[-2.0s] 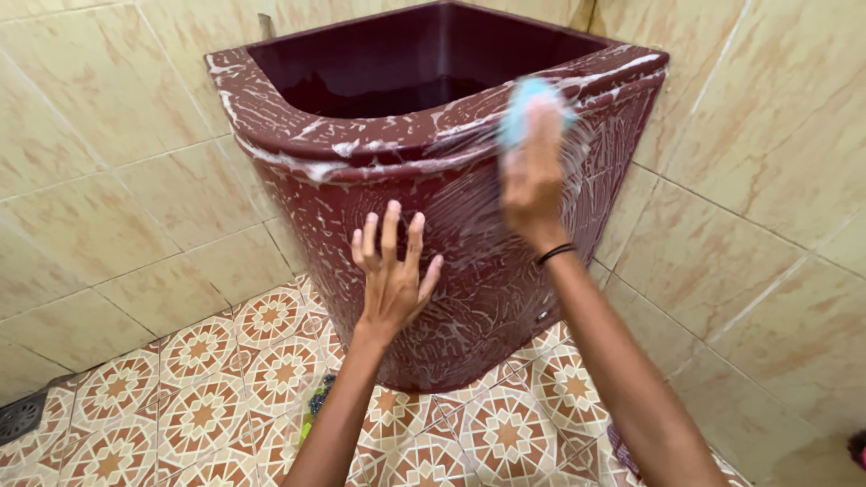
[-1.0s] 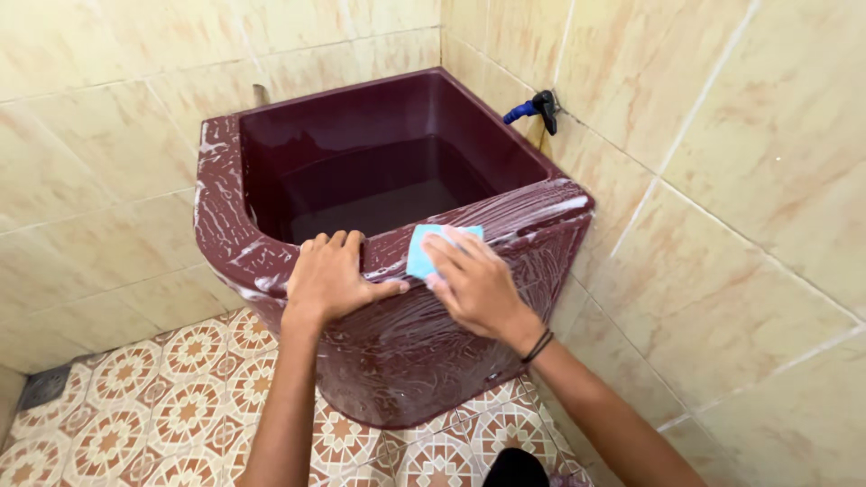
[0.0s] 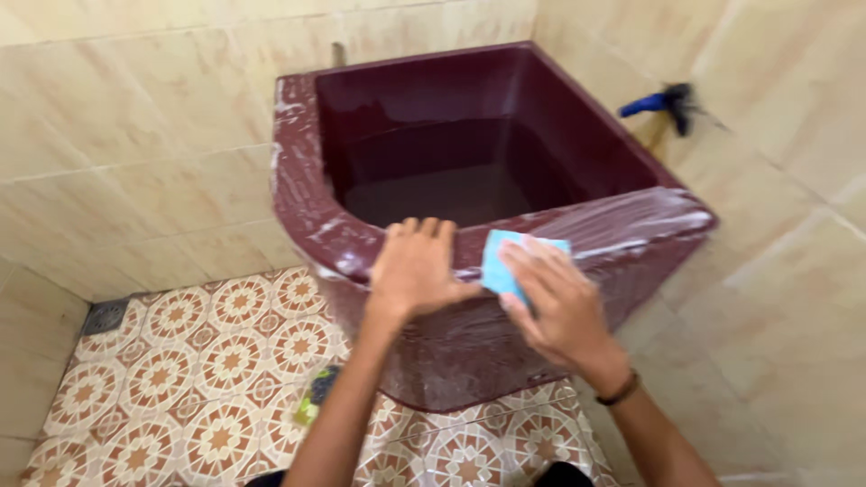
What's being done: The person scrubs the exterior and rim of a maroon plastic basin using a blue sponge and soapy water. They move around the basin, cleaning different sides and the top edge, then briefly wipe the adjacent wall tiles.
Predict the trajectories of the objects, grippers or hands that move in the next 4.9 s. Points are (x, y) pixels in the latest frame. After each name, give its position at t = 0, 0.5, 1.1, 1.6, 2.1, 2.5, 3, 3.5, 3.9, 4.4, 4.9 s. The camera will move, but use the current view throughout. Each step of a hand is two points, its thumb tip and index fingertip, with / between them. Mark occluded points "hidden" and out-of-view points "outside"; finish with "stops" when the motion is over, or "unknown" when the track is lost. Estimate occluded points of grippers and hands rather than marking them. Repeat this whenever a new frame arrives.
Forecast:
blue sponge: (520, 262) (389, 239) (370, 252) (309, 199) (294, 192) (363, 162) (396, 144) (433, 131) (433, 157) (463, 147) (487, 127)
left hand: (497, 296)/(440, 234) (371, 248)/(342, 210) (303, 300)/(283, 275) (298, 294)/(293, 285) (325, 252)/(276, 231) (330, 250)/(273, 223) (328, 249)/(275, 226) (324, 249)/(274, 225) (325, 257)/(278, 234) (367, 215)/(359, 175) (386, 204)/(386, 158)
right hand: (518, 290)/(517, 255) (387, 265)/(381, 225) (356, 278)/(355, 239) (303, 226)/(297, 190) (296, 212)/(286, 187) (367, 179)/(354, 156) (396, 163)/(384, 137) (434, 156)/(424, 128) (440, 168)/(430, 142) (471, 153)/(470, 134) (494, 141)/(491, 120)

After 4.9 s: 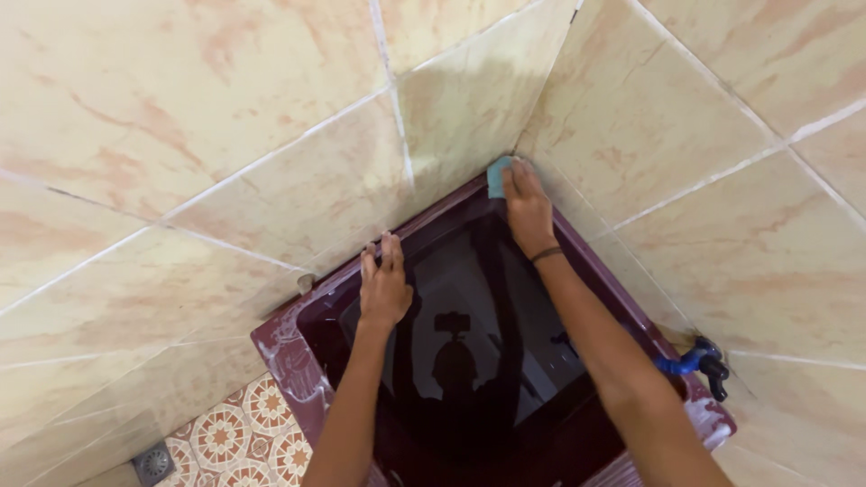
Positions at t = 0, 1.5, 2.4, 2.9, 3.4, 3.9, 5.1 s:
blue sponge: (505, 177) (601, 308) (623, 338) (601, 263) (577, 243) (614, 321) (681, 416)
left hand: (404, 287)/(393, 236) (596, 307)/(591, 291) (623, 334)/(617, 320) (595, 275)/(597, 252) (572, 271)/(592, 238) (605, 336)/(633, 317) (668, 443)/(706, 430)
right hand: (514, 194)/(508, 170) (616, 338)/(620, 305) (650, 477)/outside (647, 481)/outside (652, 484)/outside outside (638, 481)/outside

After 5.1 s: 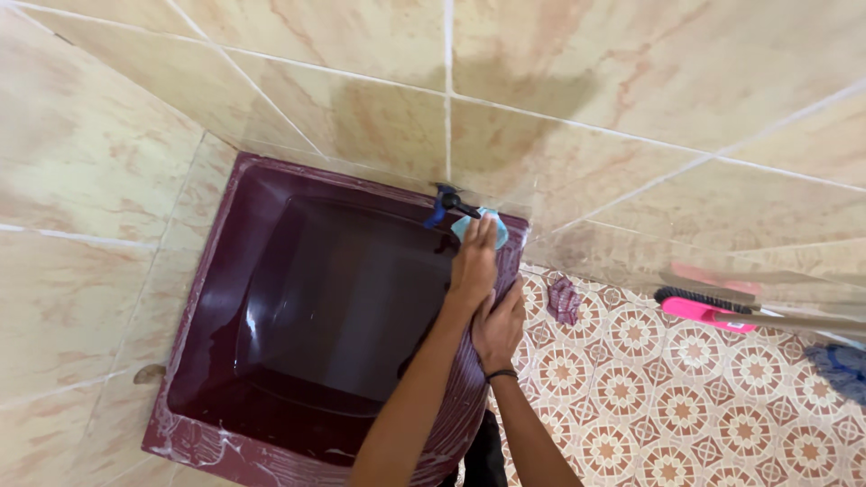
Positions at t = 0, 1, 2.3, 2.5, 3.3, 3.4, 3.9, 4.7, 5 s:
blue sponge: (480, 227) (499, 258) (434, 223) (447, 207) (459, 222) (457, 230) (463, 232) (450, 211) (455, 208)
left hand: (487, 252)/(499, 223) (497, 277)/(516, 253) (432, 241)/(431, 211) (455, 229)/(457, 199) (466, 238)/(472, 216) (464, 245)/(469, 221) (439, 233)/(451, 223) (433, 214)/(447, 206) (438, 215)/(452, 209)
right hand: (484, 294)/(520, 276) (541, 329)/(549, 310) (493, 276)/(503, 259) (492, 289)/(502, 271) (525, 316)/(536, 299) (525, 315)/(534, 298) (488, 283)/(490, 266) (484, 268)/(485, 257) (482, 267)/(482, 257)

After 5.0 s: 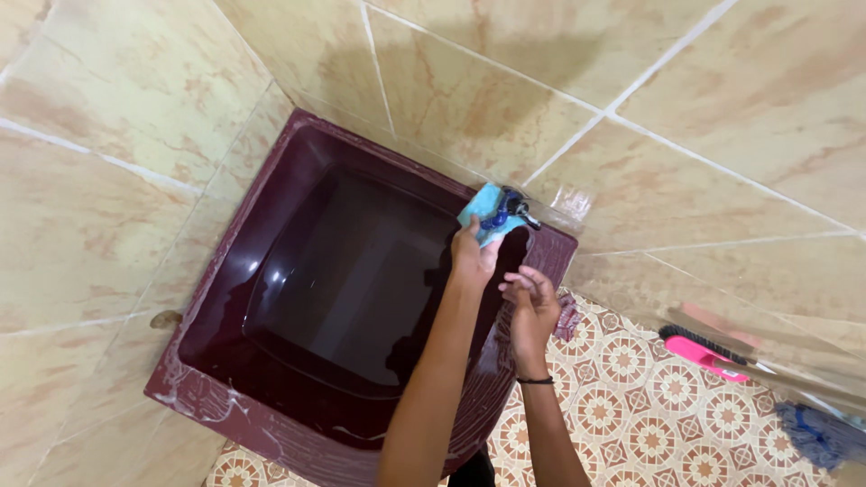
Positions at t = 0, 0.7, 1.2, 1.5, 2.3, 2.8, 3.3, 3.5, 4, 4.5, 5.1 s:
blue sponge: (489, 212) (462, 193) (501, 205) (503, 244) (526, 266) (510, 225) (522, 235) (520, 245) (511, 236) (532, 224) (517, 209)
left hand: (471, 217)/(485, 213) (462, 223)/(464, 207) (488, 231)/(491, 197) (498, 257)/(512, 231) (482, 243)/(477, 223) (483, 221)/(486, 185) (478, 220)/(486, 182) (477, 221)/(486, 182) (477, 222)/(487, 183) (480, 219)/(487, 182) (483, 225)/(494, 186)
right hand: (521, 280)/(522, 269) (520, 280)/(524, 266) (517, 279)/(520, 265) (531, 258)/(516, 247) (529, 249)/(523, 248) (511, 213)/(512, 211) (527, 223)/(519, 223) (519, 235)/(521, 233) (511, 226)/(522, 239) (526, 225)/(535, 213) (515, 218)/(514, 194)

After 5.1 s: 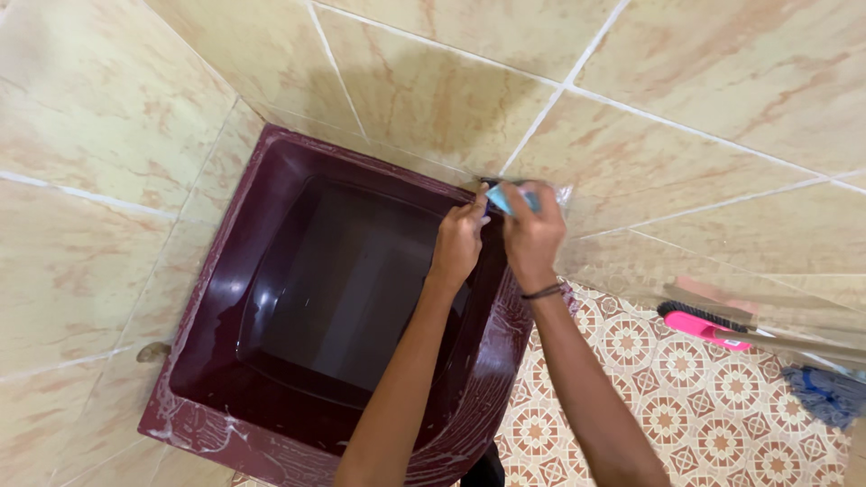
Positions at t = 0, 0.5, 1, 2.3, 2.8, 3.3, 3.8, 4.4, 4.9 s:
blue sponge: (511, 200) (500, 206) (499, 195) (605, 319) (586, 408) (543, 421) (524, 399) (515, 396) (491, 437)
left hand: (481, 222)/(485, 181) (483, 216)/(490, 206) (477, 220)/(479, 184) (437, 249)/(439, 214) (392, 366)/(394, 348) (291, 451)/(289, 438) (311, 462)/(309, 458) (350, 460)/(340, 425) (359, 428)/(336, 398)
right hand: (511, 210)/(506, 186) (500, 215)/(486, 187) (504, 207)/(503, 188) (610, 313)/(600, 313) (595, 399)/(583, 403) (550, 410)/(542, 416) (525, 384)/(521, 390) (520, 396)/(524, 389) (492, 440)/(501, 431)

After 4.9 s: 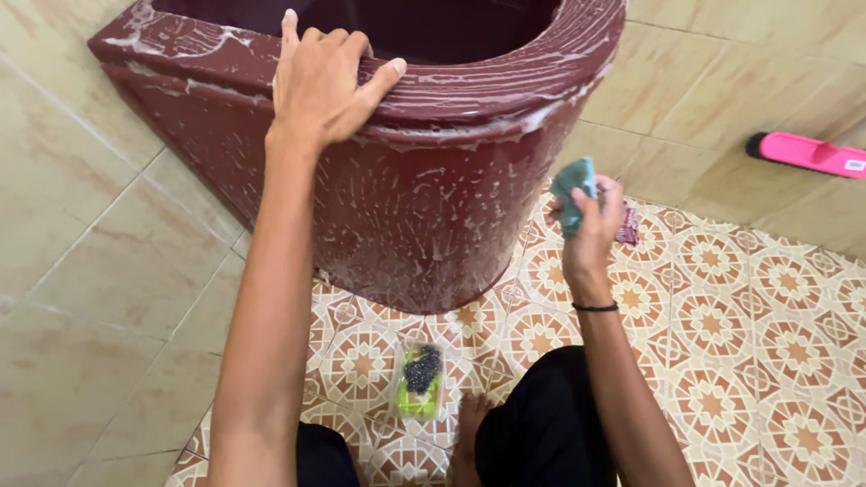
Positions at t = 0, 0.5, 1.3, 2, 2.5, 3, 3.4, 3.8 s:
blue sponge: (575, 192) (549, 184) (594, 196) (518, 190) (576, 173) (557, 201) (524, 186) (511, 191)
left hand: (398, 67)/(362, 59) (409, 61)/(369, 58) (429, 72)/(384, 63) (425, 72)/(382, 61) (419, 84)/(380, 79) (414, 88)/(385, 84) (418, 90)/(386, 85) (422, 86)/(388, 77)
right hand: (578, 190)/(587, 177) (546, 189)/(557, 170) (591, 195)/(607, 176) (513, 194)/(535, 180) (575, 180)/(604, 171) (555, 204)/(580, 195) (513, 185)/(530, 181) (507, 184)/(518, 183)

